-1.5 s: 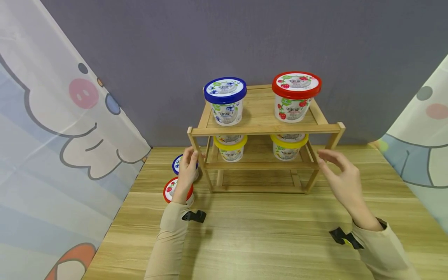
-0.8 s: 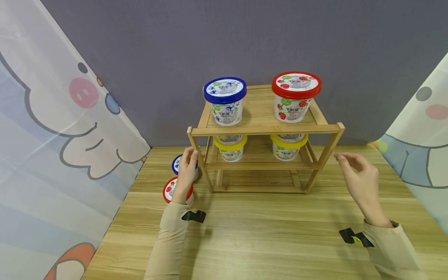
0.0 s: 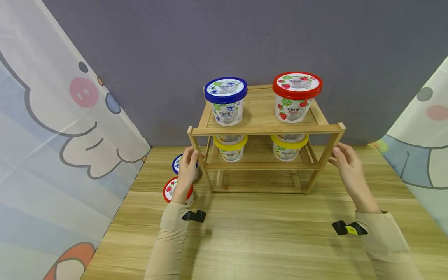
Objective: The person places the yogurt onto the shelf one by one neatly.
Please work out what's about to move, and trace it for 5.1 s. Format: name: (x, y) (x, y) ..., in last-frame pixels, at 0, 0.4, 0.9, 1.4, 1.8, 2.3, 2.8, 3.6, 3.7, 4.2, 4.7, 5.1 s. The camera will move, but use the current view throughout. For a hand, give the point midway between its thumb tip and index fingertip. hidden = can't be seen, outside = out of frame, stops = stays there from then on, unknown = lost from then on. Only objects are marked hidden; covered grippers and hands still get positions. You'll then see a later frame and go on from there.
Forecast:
left hand: (196, 150) (196, 150) (196, 150) (192, 152) (183, 159) (180, 177) (174, 185) (172, 193) (172, 194) stops

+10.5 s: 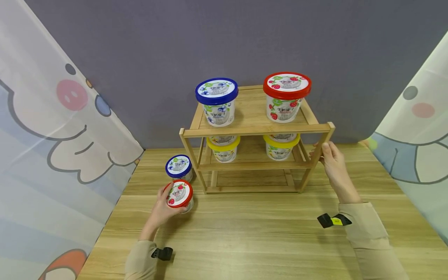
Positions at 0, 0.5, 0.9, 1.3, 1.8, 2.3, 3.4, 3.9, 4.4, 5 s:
red-lidded yogurt tub: (179, 196) (179, 196) (180, 196) (181, 194) (195, 196) (216, 196) (257, 193) (268, 190) (273, 186) (275, 180)
left hand: (176, 198) (176, 198) (176, 198) (178, 196) (193, 198) (215, 198) (258, 195) (269, 192) (275, 186) (279, 181)

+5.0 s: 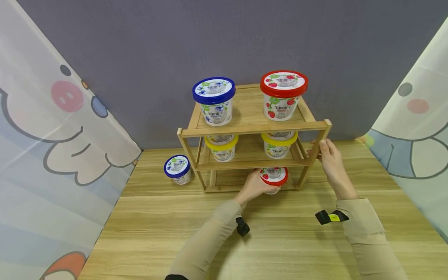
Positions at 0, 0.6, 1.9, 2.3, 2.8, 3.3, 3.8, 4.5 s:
left hand: (278, 179) (279, 179) (281, 177) (280, 175) (274, 172) (262, 174) (257, 186) (234, 193)

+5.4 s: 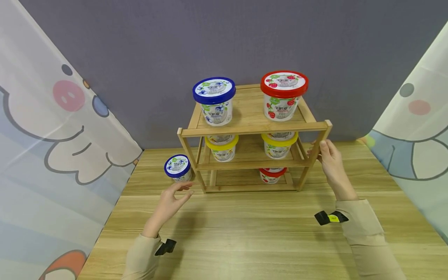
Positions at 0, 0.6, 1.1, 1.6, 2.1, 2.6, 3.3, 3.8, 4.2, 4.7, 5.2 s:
left hand: (190, 191) (176, 178) (173, 170) stops

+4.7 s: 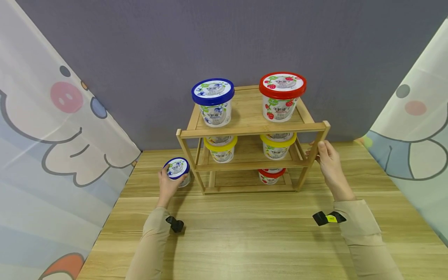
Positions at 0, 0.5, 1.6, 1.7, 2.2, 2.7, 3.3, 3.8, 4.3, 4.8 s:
blue-lidded yogurt tub: (177, 172) (176, 172) (171, 173) (170, 174) (167, 179) (172, 182) (189, 185) (203, 189) (215, 191) (222, 188)
left hand: (173, 172) (172, 172) (166, 174) (165, 174) (162, 182) (169, 187) (188, 190) (202, 193) (215, 194) (222, 190)

